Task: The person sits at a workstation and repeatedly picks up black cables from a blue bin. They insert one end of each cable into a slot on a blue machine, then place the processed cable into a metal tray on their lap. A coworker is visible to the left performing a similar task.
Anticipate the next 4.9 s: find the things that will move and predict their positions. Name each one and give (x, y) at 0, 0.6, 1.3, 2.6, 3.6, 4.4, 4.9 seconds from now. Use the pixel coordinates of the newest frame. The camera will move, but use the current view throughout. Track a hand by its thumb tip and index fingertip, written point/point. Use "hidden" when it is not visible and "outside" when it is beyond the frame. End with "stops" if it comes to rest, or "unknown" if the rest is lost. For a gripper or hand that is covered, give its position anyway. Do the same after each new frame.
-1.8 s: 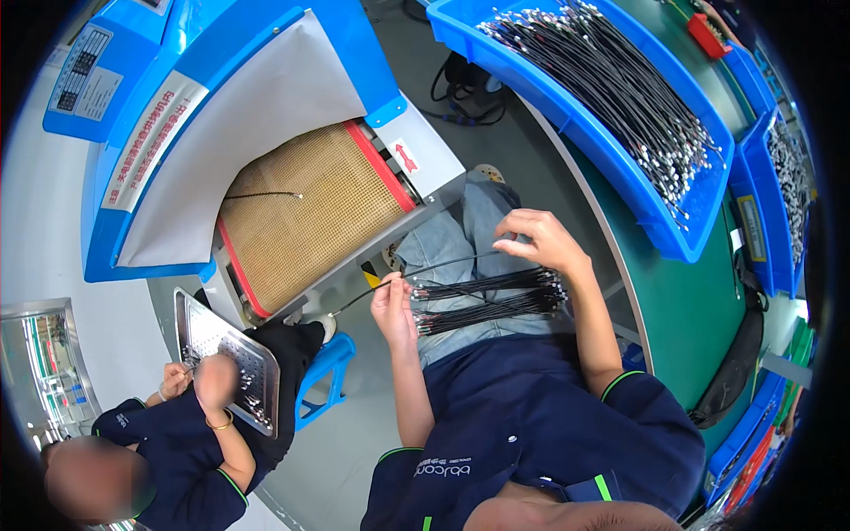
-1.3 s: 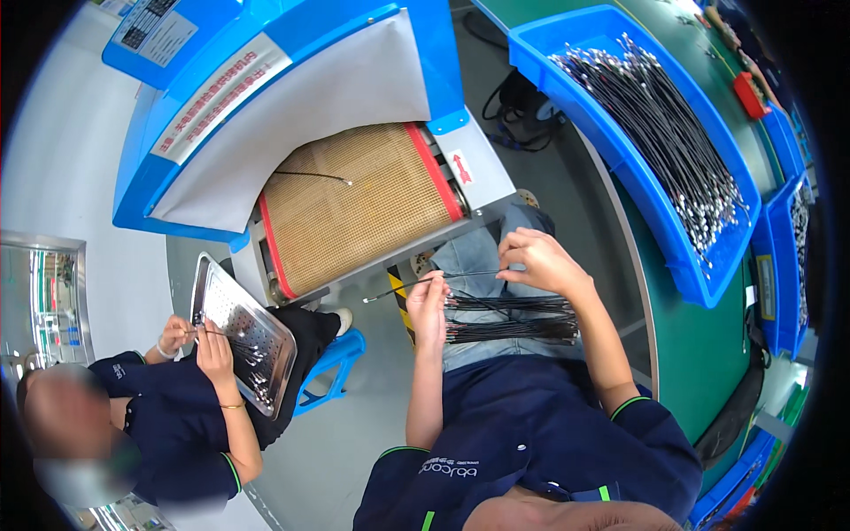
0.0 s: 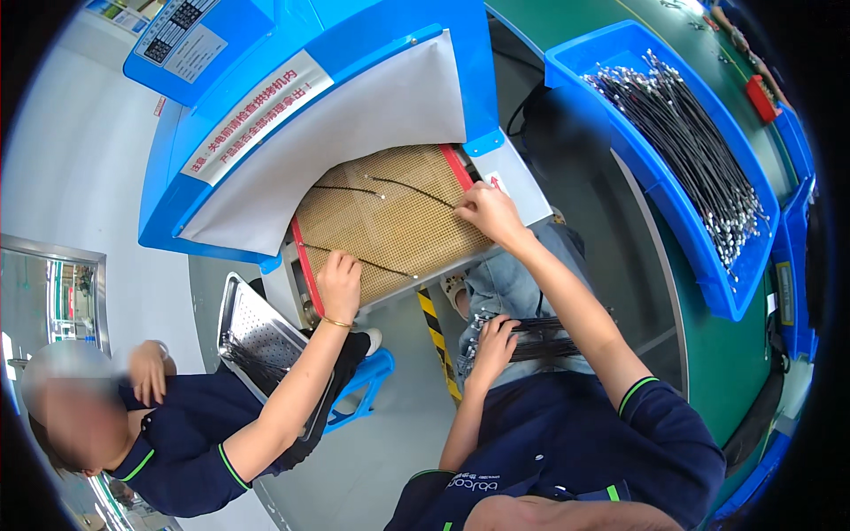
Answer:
black cable with metal ends: (417, 190) (477, 185) stops
black cable with metal ends: hidden hidden hidden (545, 294) (577, 282) (560, 292) (563, 291)
left hand: (515, 337)/(515, 322) (502, 329)/(502, 314) (495, 322)/(490, 302) (466, 328)/(468, 322) (512, 317)/(507, 310) (506, 318)/(506, 311) (497, 315)/(497, 311)
right hand: (460, 211)/(465, 208) (550, 331)/(552, 326) (560, 326)/(560, 321) (591, 291)/(590, 282) (526, 313)/(525, 305) stops

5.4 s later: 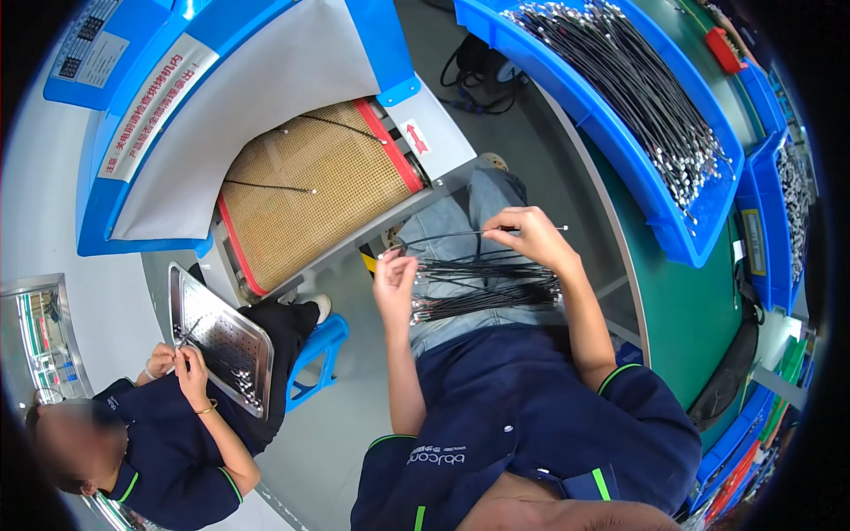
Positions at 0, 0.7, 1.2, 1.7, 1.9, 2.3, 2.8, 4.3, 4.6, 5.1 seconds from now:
black cable with metal ends: (471, 232) (421, 253) (416, 252) (416, 252) (416, 253) (416, 254) (417, 254) (323, 160) (323, 149) (348, 140)
left hand: (416, 261)/(402, 247) (387, 265)/(389, 257) (382, 268)/(384, 260) (379, 270)/(381, 261) (379, 270)/(381, 262) (377, 270)/(378, 263) (380, 271)/(380, 264) (455, 275)/(451, 262) stops
right hand: (487, 237)/(488, 230) (488, 242)/(485, 232) (486, 239)/(486, 233) (483, 242)/(485, 234) (483, 239)/(486, 232) (484, 242)/(487, 235) (488, 250)/(493, 242) (387, 178)/(394, 174) (376, 165)/(382, 163) (427, 207)/(428, 201)

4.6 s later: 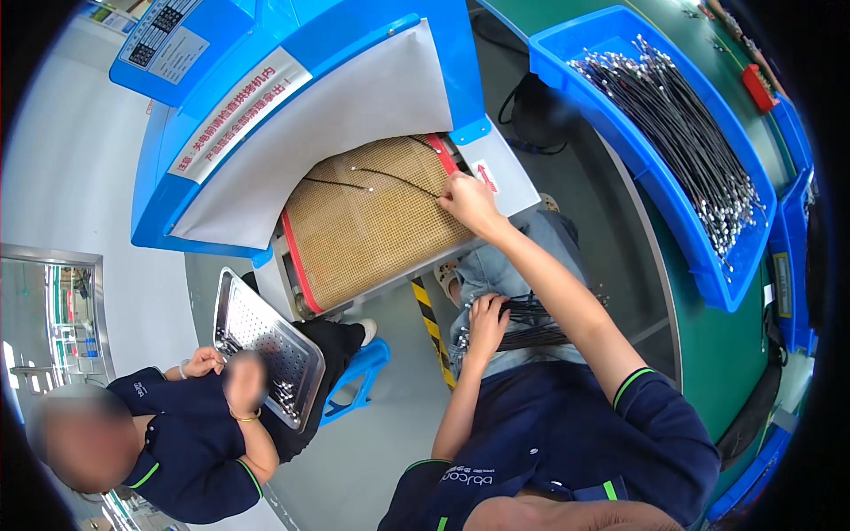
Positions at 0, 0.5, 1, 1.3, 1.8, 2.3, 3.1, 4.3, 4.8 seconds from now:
black cable with metal ends: (402, 181) (454, 174) stops
black cable with metal ends: hidden hidden hidden hidden (563, 292) (558, 290) (562, 289) (548, 291) (541, 287)
left hand: (508, 312)/(505, 299) (508, 311)/(505, 301) (501, 313)/(498, 304) (481, 316)/(481, 306) (499, 317)/(495, 302) (501, 314)/(498, 307) (493, 316)/(488, 307) (477, 316)/(475, 310) (470, 301)/(458, 287)
right hand: (442, 200)/(448, 198) (490, 245)/(491, 240) (540, 310)/(537, 305) (545, 305)/(542, 301) (537, 309)/(530, 298) (516, 312)/(513, 303) (530, 306)/(530, 298) (549, 296)/(543, 289) (550, 292)/(548, 283)

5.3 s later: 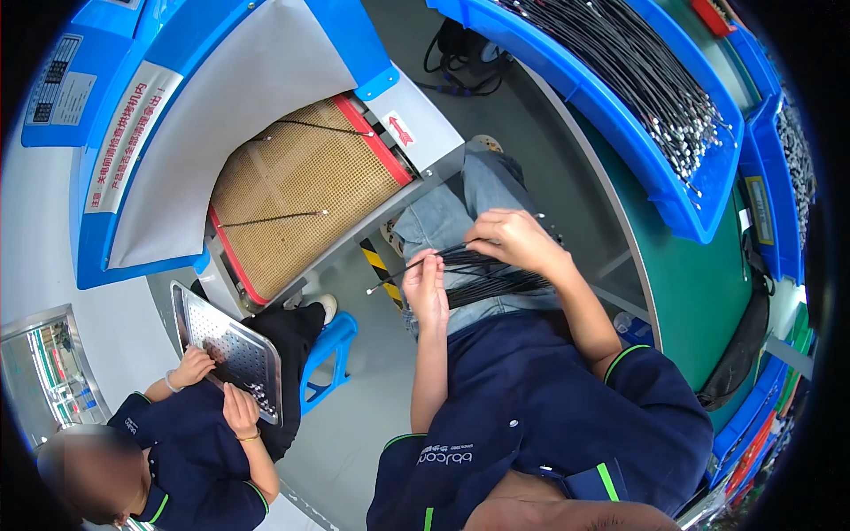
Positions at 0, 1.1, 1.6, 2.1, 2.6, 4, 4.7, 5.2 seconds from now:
black cable with metal ends: (454, 247) (424, 253) (424, 253) (415, 252) (324, 212) (319, 158) stops
left hand: (425, 257)/(426, 250) (385, 269)/(386, 259) (389, 266)/(390, 257) (394, 257)/(393, 247) (445, 263)/(442, 252) (455, 274)/(452, 269) (426, 286)/(426, 280) (440, 279)/(441, 275)
right hand: (476, 246)/(476, 238) (497, 241)/(498, 233) (498, 232)/(499, 218) (464, 239)/(467, 231) (402, 199)/(404, 192) (482, 267)/(483, 259) (510, 253)/(506, 245) (485, 262)/(475, 250)

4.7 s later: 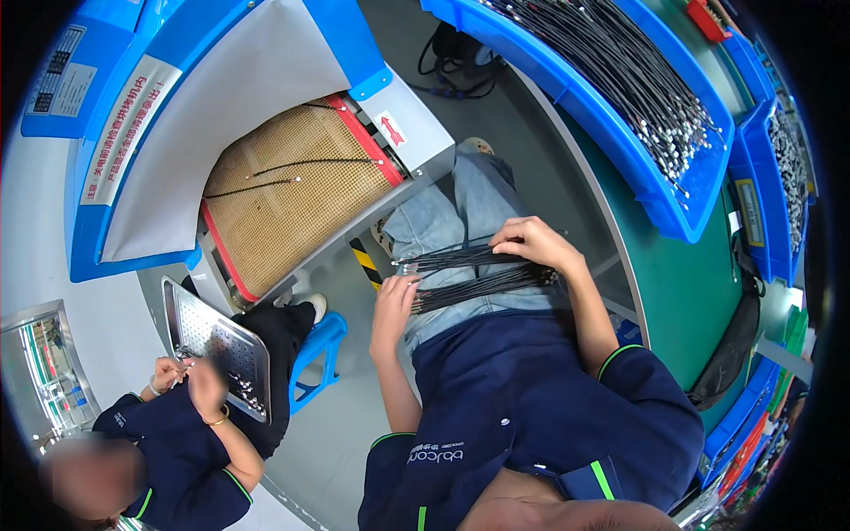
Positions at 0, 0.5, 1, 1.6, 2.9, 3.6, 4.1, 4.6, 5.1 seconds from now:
black cable with metal ends: hidden (517, 233) (503, 221) (502, 223) (473, 227) (441, 240) (430, 249) (419, 243) (418, 244)
left hand: (415, 285)/(415, 279) (429, 278)/(430, 274) (425, 266)/(419, 259) (427, 264)/(421, 255) (401, 261)/(392, 250) (412, 252)/(413, 245) (408, 256)/(409, 248) (385, 260)/(387, 252) (385, 262)/(387, 254)
right hand: (498, 252)/(495, 245) (474, 262)/(464, 250) (463, 249)/(461, 241) (465, 245)/(461, 239) (487, 228)/(484, 221) (476, 234)/(477, 227) (469, 241)/(469, 232) (494, 219)/(494, 212) (494, 223)/(494, 218)

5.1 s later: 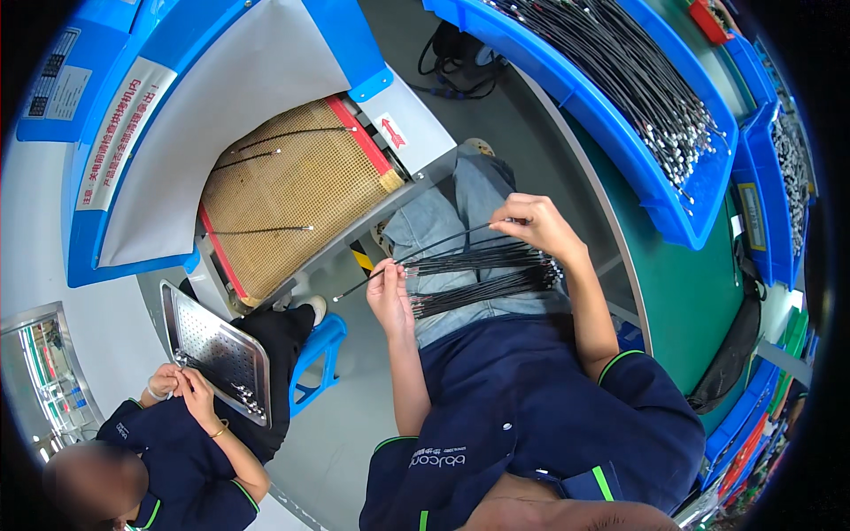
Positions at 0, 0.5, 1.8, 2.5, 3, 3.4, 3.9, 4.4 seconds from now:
black cable with metal ends: (418, 250) (418, 255) (353, 218) (304, 173) (313, 164) stops
left hand: (385, 267)/(387, 259) (384, 267)/(386, 259) (446, 262)/(437, 244) (455, 272)/(450, 255) (453, 272)/(450, 256) (436, 273)/(433, 257) (411, 275)/(413, 262) (431, 273)/(430, 262)
right hand: (496, 228)/(496, 222) (499, 239)/(501, 230) (428, 205)/(434, 197) (355, 173)/(361, 168) (423, 209)/(429, 204) (490, 264)/(492, 258) (489, 265)/(492, 259) (461, 262)/(454, 255)

